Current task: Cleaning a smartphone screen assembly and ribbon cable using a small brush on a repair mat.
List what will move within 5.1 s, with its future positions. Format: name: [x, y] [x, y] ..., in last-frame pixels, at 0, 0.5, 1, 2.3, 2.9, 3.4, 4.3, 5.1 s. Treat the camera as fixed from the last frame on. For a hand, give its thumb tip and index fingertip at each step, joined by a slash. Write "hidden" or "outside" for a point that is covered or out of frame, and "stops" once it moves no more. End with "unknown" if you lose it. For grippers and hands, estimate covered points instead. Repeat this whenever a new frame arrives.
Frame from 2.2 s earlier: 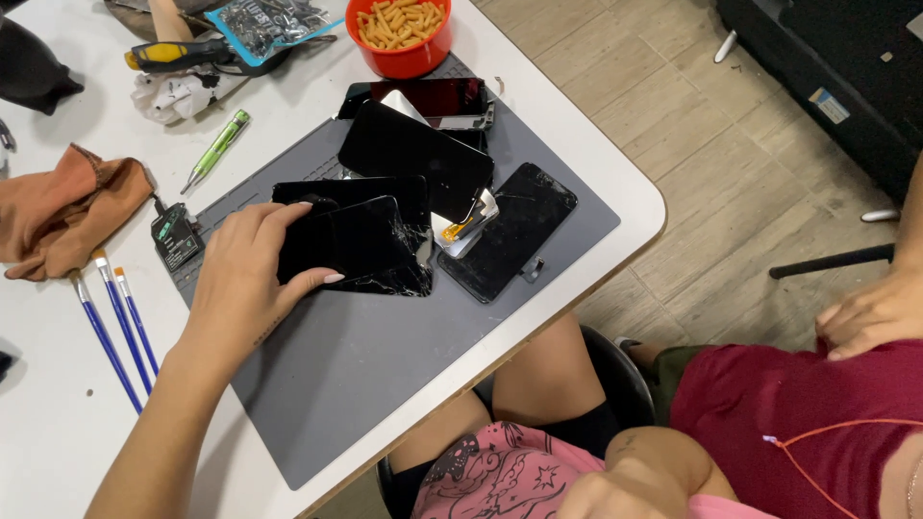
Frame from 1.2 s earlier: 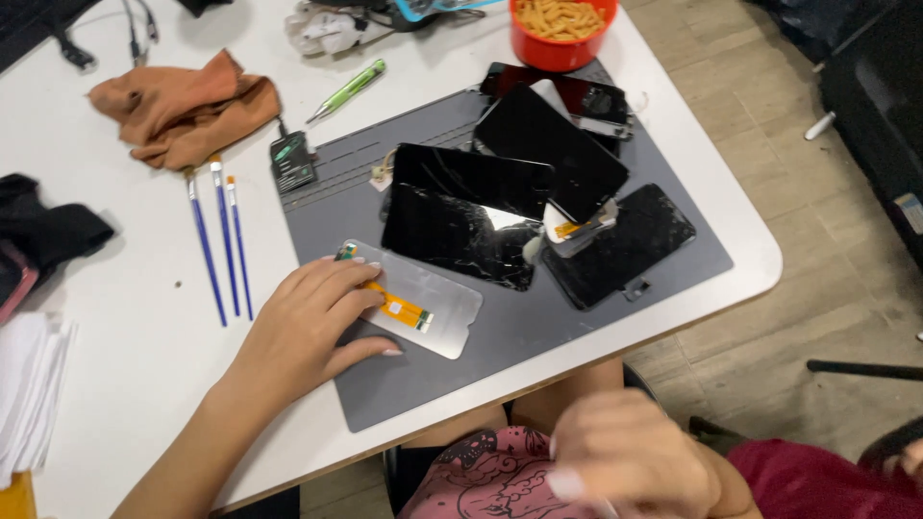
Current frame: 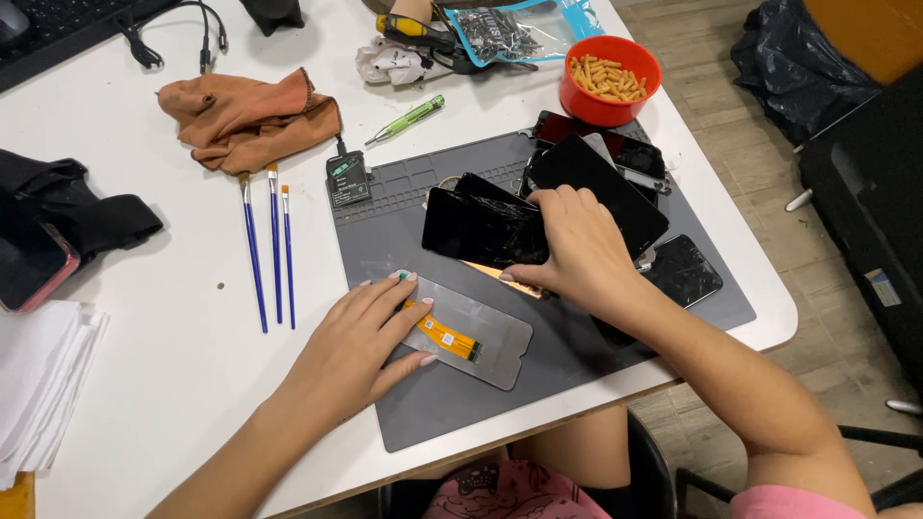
pair of cracked black phone screens: [498, 226] [540, 200] [498, 240] [479, 231] stops
large blue brush with brown bristles: [254, 252] [254, 252] [254, 252] [399, 259] [356, 255] [219, 254] [198, 262] [198, 262]
medium blue brush with flat orange bristles: [275, 244] [275, 244] [275, 244] [275, 244] [275, 244] [275, 244] [251, 228] [570, 230]
thin blue brush with small orange tip: [288, 257] [288, 257] [288, 257] [288, 257] [288, 257] [288, 257] [288, 257] [295, 231]
left hand: [430, 355]/[428, 307] [432, 357]/[430, 308] [420, 343]/[413, 298] [348, 289]/[345, 283] [303, 277]/[302, 270] [236, 266]/[223, 276] [246, 272]/[239, 276] [306, 280]/[309, 274]
right hand: [514, 276]/[534, 197] [559, 204]/[592, 171] [523, 252]/[525, 218] [456, 274]/[448, 219] [469, 248]/[463, 240] [473, 253]/[464, 266] [465, 268]/[448, 259] [468, 244]/[459, 247]

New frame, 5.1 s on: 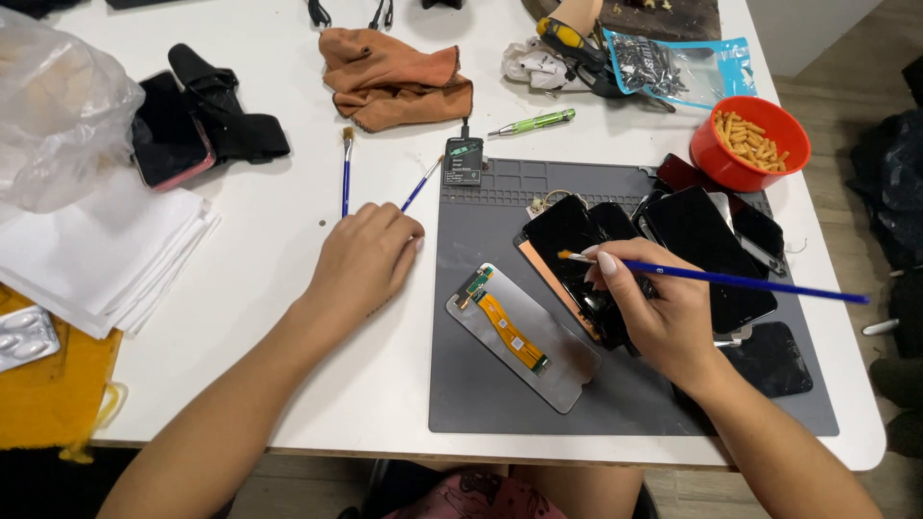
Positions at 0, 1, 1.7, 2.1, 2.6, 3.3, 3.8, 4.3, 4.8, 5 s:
medium blue brush with flat orange bristles: [707, 277] [592, 253] [586, 270] [585, 262] [564, 266] [538, 294] [547, 301] [560, 306] [595, 279] [580, 273]
thin blue brush with small orange tip: [415, 193] [371, 199] stops
left hand: [413, 242]/[416, 237] [535, 413]/[517, 355] [531, 430]/[512, 371] [537, 435]/[514, 377] [531, 435]/[517, 373] [530, 436]/[513, 370] [528, 428]/[514, 370] [528, 419]/[513, 369] [514, 351]/[484, 279] [516, 352]/[486, 276]
right hand: [598, 258]/[585, 258] [532, 268]/[538, 282] [528, 277]/[531, 286] [528, 280]/[534, 299] [508, 276]/[510, 281] [483, 305]/[491, 317] [490, 310]/[506, 325] [500, 314]/[517, 330] [518, 296]/[531, 312] [517, 296]/[543, 312]

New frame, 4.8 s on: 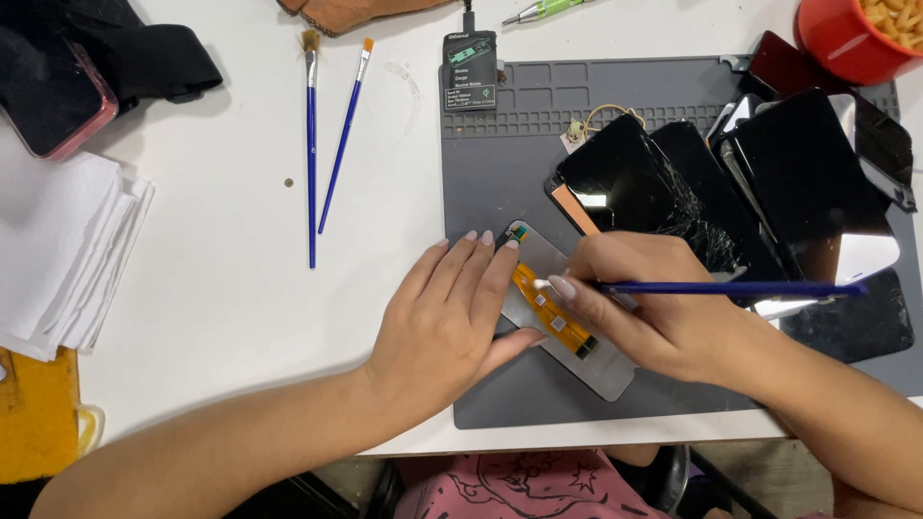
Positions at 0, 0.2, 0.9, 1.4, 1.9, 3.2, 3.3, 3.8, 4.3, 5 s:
medium blue brush with flat orange bristles: [692, 288] [662, 275] [649, 292] [563, 302] [592, 307] [690, 314] [706, 295] [681, 273] [660, 278] [678, 291]
left hand: [549, 334]/[509, 252] [551, 335]/[512, 248] [555, 334]/[516, 247] [540, 328]/[515, 255] [548, 341]/[513, 265] [555, 349]/[510, 265] [556, 348]/[510, 265] [557, 342]/[509, 271] [548, 324]/[509, 269] [500, 274]/[498, 255]
right hand: [561, 289]/[577, 302] [558, 286]/[593, 301] [545, 281]/[569, 294] [557, 313]/[561, 307] [564, 309]/[563, 312] [595, 333]/[638, 335] [589, 297]/[606, 300] [575, 290]/[586, 293] [562, 309]/[584, 320] [581, 303]/[580, 320]

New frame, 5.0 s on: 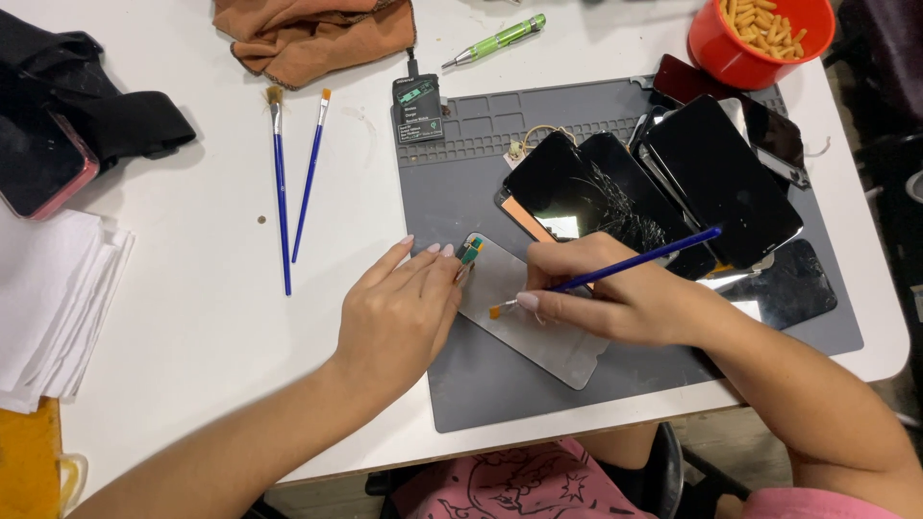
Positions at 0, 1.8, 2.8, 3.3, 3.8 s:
medium blue brush with flat orange bristles: [606, 271] [651, 392] [729, 438] [744, 427] [746, 422]
left hand: [460, 281]/[457, 264] [458, 296]/[465, 271] [475, 294]/[474, 278] [479, 289]/[475, 273] [482, 290]/[475, 273]
right hand: [527, 292]/[530, 308] [617, 367]/[601, 367] [639, 391]/[642, 405] [655, 393]/[660, 408] [655, 392]/[658, 404]

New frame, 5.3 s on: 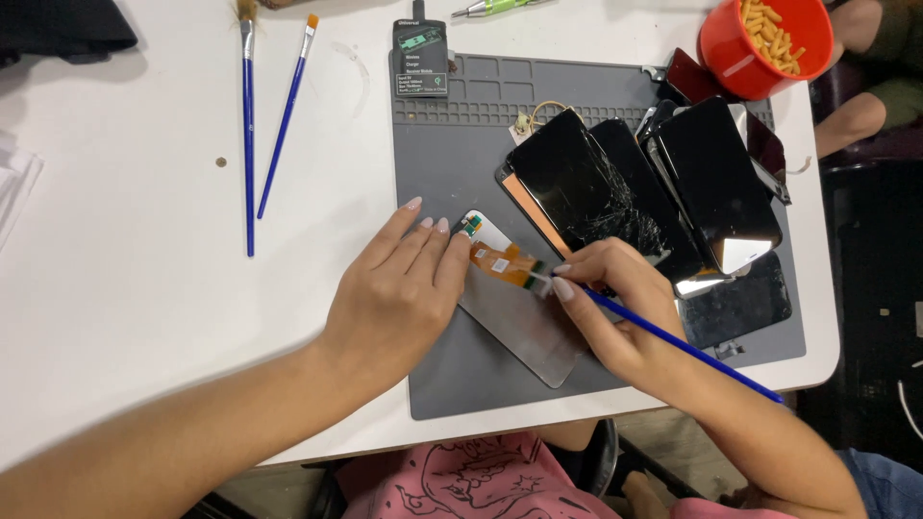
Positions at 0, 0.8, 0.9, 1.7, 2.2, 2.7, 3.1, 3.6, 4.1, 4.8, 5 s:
medium blue brush with flat orange bristles: [656, 333] [605, 322] [611, 310] [602, 323] [615, 296] [610, 279] [603, 292] [595, 288] [588, 313] [649, 295] [675, 309]
left hand: [448, 242]/[459, 238] [453, 254]/[454, 235] [455, 255]/[455, 237] [449, 250]/[457, 233] [458, 255]/[459, 238] [448, 272]/[464, 250] [457, 284]/[473, 250] [491, 324]/[493, 289] [487, 324]/[483, 300] [502, 320]/[494, 240] [503, 319]/[493, 243]
right hand: [561, 293]/[567, 293] [511, 281]/[518, 286] [516, 273]/[524, 279] [514, 287]/[518, 288] [538, 255]/[544, 267] [536, 243]/[538, 254] [520, 257]/[524, 268] [512, 263]/[511, 278] [509, 289]/[514, 297] [554, 264]/[555, 283] [566, 297]/[590, 309]

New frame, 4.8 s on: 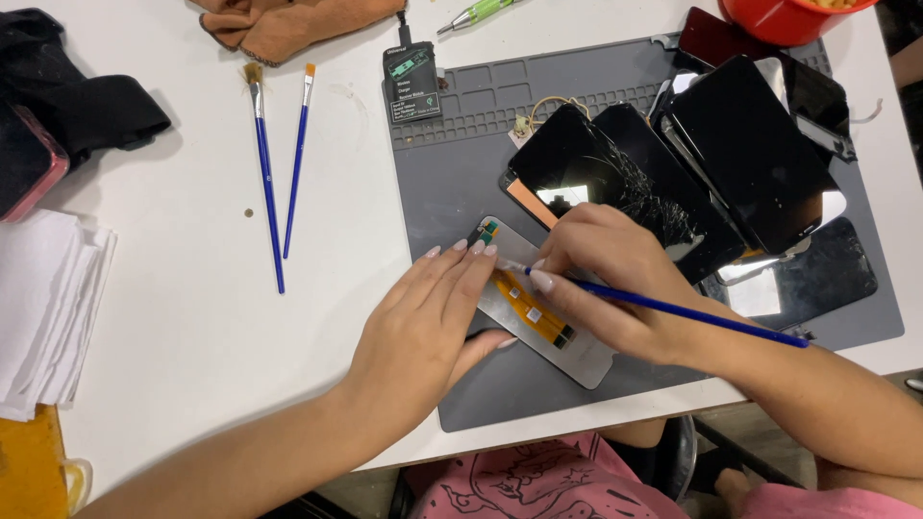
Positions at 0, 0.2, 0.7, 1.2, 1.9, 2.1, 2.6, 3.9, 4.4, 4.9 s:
medium blue brush with flat orange bristles: [649, 303] [682, 315] [726, 383] [767, 411] [743, 393] [707, 365] [656, 279] [679, 357] [700, 373] [694, 339]
left hand: [514, 333]/[491, 257] [515, 333]/[492, 260] [522, 332]/[493, 268] [530, 343]/[498, 269] [523, 320]/[503, 267] [510, 293]/[495, 268] [505, 301]/[486, 263] [462, 257]/[476, 248] stops
right hand: [542, 281]/[552, 298] [560, 312]/[593, 320] [603, 358]/[638, 367] [636, 384]/[672, 393] [620, 357]/[633, 367] [601, 335]/[608, 340] [556, 269]/[572, 282] [557, 352]/[593, 354] [576, 348]/[614, 351] [599, 317]/[612, 319]

